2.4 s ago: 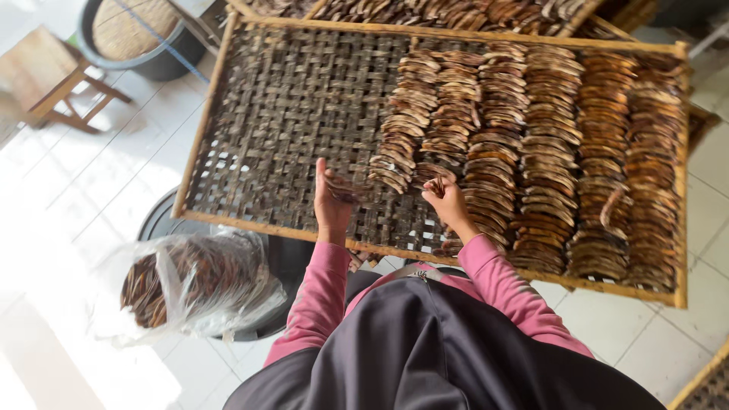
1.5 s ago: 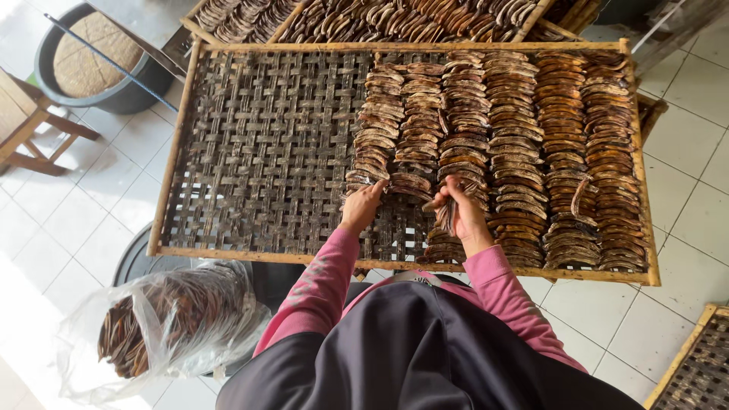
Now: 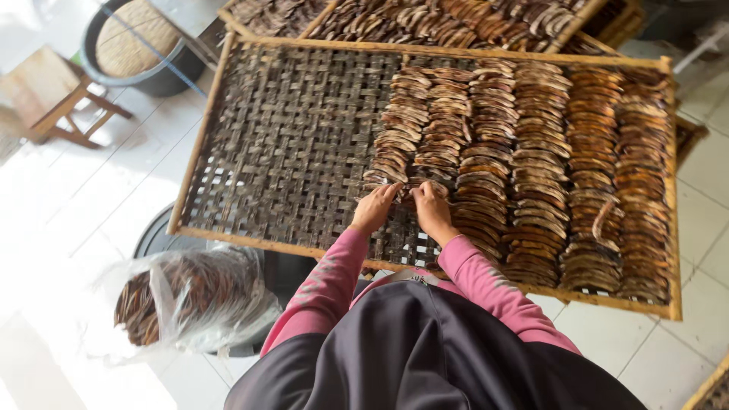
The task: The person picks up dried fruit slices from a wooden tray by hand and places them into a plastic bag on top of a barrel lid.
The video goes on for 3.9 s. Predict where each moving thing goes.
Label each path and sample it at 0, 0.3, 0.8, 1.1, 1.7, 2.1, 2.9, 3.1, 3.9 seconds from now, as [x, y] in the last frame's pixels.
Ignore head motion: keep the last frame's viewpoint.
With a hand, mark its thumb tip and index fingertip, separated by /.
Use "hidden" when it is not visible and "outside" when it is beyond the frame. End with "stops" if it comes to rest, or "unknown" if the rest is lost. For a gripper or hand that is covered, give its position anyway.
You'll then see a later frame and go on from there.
bunch of dried fruit slices: [377, 199] [371, 200] [378, 197] [366, 189] [356, 201] [391, 197] [388, 199] [354, 199] [369, 210]
bunch of dried fruit slices: [426, 194] [427, 186] [480, 208] [455, 194] [428, 197] [426, 202] [453, 204] [446, 198] [474, 193]
left hand: [386, 202]/[400, 184] [379, 204]/[392, 183] [391, 199]/[402, 182] [372, 185]/[367, 167] [365, 191]/[354, 174] [397, 199]/[409, 182] [395, 198]/[401, 181] [348, 186]/[340, 169] [386, 218]/[388, 195]
right hand: [423, 204]/[414, 193] [416, 187]/[415, 178] [487, 174]/[482, 176] [444, 182]/[446, 182] [426, 195]/[417, 188] [433, 209]/[422, 194] [453, 176]/[455, 177] [435, 183]/[436, 181] [474, 174]/[473, 170]

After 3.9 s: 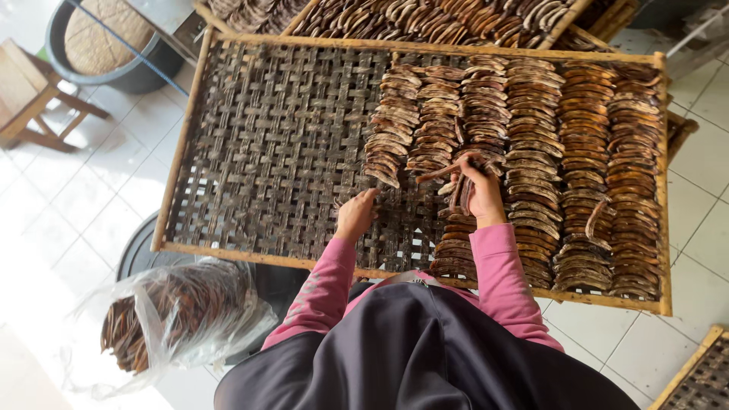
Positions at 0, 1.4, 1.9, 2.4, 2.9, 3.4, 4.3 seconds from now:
clear plastic bag of dried fruit: [175, 319] [175, 319] [175, 319] [175, 319] [175, 319] [175, 319] [160, 304]
bunch of dried fruit slices: [358, 205] [382, 184] [323, 195] [297, 260] [131, 321] [40, 337] hidden
bunch of dried fruit slices: [462, 184] [468, 189] [392, 170] [373, 192] [147, 263] [22, 333] hidden
left hand: [375, 212]/[376, 190] [392, 187]/[398, 166] [293, 189]/[296, 174] [276, 249]/[265, 238] [116, 308]/[98, 301] [38, 332]/[29, 317] [180, 279]/[155, 265]
right hand: [462, 166]/[461, 161] [477, 160]/[473, 162] [390, 175]/[389, 166] [354, 179]/[351, 174] [132, 254]/[119, 251] outside/[18, 306] [130, 264]/[120, 257]

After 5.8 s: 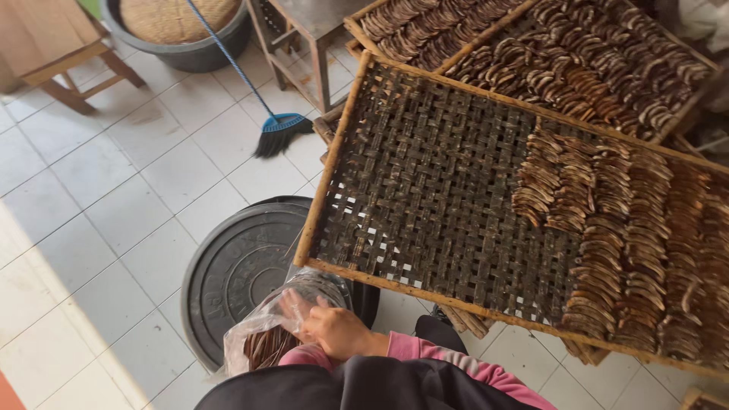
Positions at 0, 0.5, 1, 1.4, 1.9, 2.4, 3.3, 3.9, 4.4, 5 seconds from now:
clear plastic bag of dried fruit: [285, 330] [341, 297] stops
bunch of dried fruit slices: hidden hidden [560, 205] [560, 205] [537, 197] [494, 211] [521, 198] [524, 195] [497, 168] [524, 183]
bunch of dried fruit slices: hidden hidden hidden hidden hidden [556, 217] [559, 214] [592, 233] [580, 229] [589, 214]
left hand: [324, 292]/[313, 285] [320, 296]/[311, 287] [326, 289]/[311, 281] [522, 234]/[536, 222] [533, 212]/[550, 206] [491, 190]/[481, 180] [517, 183]/[518, 171] [529, 205]/[542, 189] [486, 155]/[480, 143] [530, 190]/[523, 166]
right hand: [312, 336]/[305, 333] [402, 304]/[401, 282] [563, 231]/[562, 226] [567, 213]/[573, 210] [608, 219]/[606, 214] [549, 217]/[550, 217] [550, 216]/[557, 210] [597, 215]/[590, 209] [588, 211]/[581, 209] [593, 202]/[590, 201]

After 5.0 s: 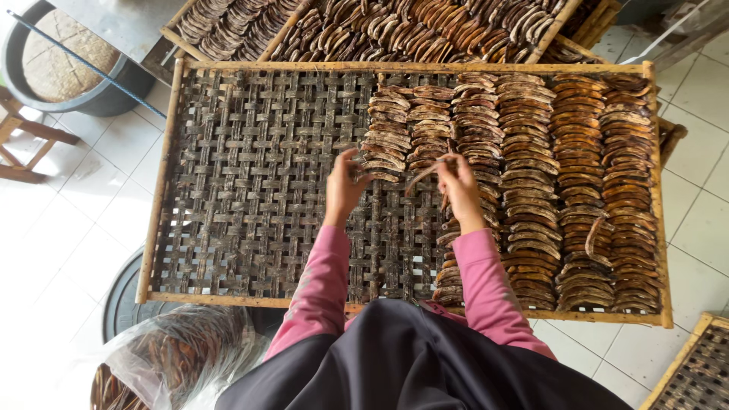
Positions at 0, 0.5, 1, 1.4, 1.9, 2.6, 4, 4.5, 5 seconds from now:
bunch of dried fruit slices: [355, 170] [383, 170] [356, 178] [377, 163] [359, 160] [386, 160] [422, 168] [373, 195] [256, 354]
bunch of dried fruit slices: [440, 179] [453, 190] [425, 172] [432, 175] [433, 165] [494, 189] [479, 202] [453, 151] [474, 154]
left hand: [371, 173]/[354, 150] [389, 173]/[389, 155] [351, 154]/[344, 143] [386, 169]/[390, 151] [350, 147]/[346, 132] [393, 163]/[411, 143] [429, 179]/[416, 157] [385, 201]/[369, 175] [244, 355]/[224, 329]
right hand: [439, 165]/[438, 164] [440, 175]/[445, 171] [417, 179]/[415, 170] [428, 176]/[426, 167] [428, 169]/[430, 163] [509, 169]/[504, 165] [498, 180]/[489, 176] [449, 153]/[460, 144] [463, 152]/[469, 138]

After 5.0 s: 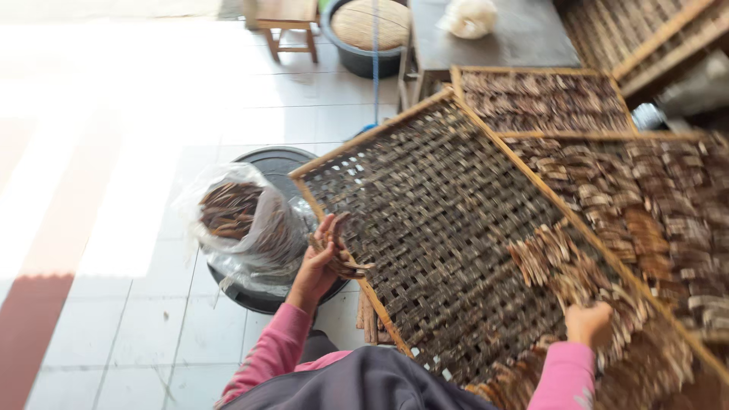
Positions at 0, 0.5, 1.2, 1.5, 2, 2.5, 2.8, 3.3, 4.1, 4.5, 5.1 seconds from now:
clear plastic bag of dried fruit: [251, 225] [251, 225] [251, 225] [251, 225] [251, 225] [251, 225] [251, 225] [246, 217] [223, 218] [242, 205] [242, 205]
bunch of dried fruit slices: [338, 251] [176, 230] hidden hidden hidden hidden hidden hidden hidden hidden hidden
bunch of dried fruit slices: [581, 313] [564, 311] [317, 175] [205, 172] [236, 175] hidden hidden hidden hidden hidden hidden
left hand: [331, 242]/[330, 215] [190, 225]/[173, 205] [223, 177]/[214, 169] [170, 146]/[162, 126] [209, 160]/[211, 148] [261, 179]/[255, 140] [261, 194]/[251, 161] [258, 187]/[257, 188] [268, 200]/[262, 195] [267, 206]/[261, 197] [235, 196]/[228, 187]
right hand: [575, 303]/[588, 300] [544, 291]/[558, 290] [306, 168]/[312, 157] [211, 181]/[202, 169] [246, 177]/[231, 162] [248, 155]/[257, 137] [251, 171]/[261, 149] [252, 175]/[255, 169] [209, 192]/[205, 188] [237, 198]/[246, 183] [441, 288]/[445, 285]

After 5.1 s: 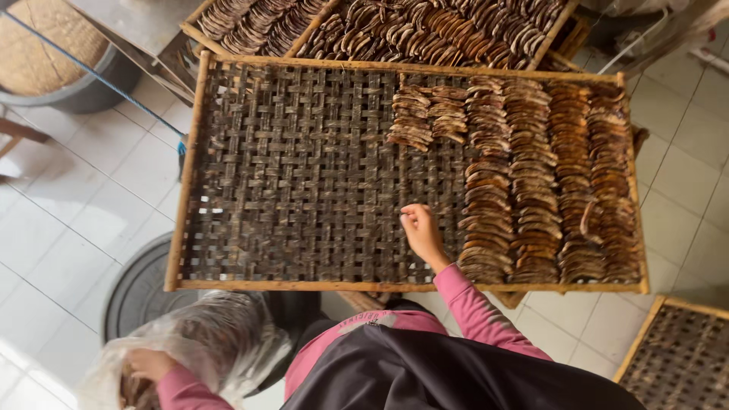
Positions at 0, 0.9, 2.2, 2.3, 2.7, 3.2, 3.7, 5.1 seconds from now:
bunch of dried fruit slices: [409, 139] [394, 137] [392, 126] [391, 123] [392, 123] [392, 123] [390, 117] [305, 245]
bunch of dried fruit slices: [449, 133] [434, 129] [430, 109] [432, 109] [430, 106] [431, 107] [434, 104] [420, 105]
left hand: [174, 356]/[158, 358] [391, 160]/[400, 142] [393, 143]/[400, 128] [393, 142]/[399, 123] [402, 138]/[410, 120] [394, 142]/[407, 124] [402, 131]/[403, 116] [294, 238]/[290, 224]
right hand: [403, 216]/[403, 211] [427, 151]/[424, 148] [431, 132]/[425, 124] [431, 130]/[428, 124] [427, 128]/[424, 119] [435, 130]/[428, 123] [431, 126]/[427, 110] [425, 124]/[421, 108]

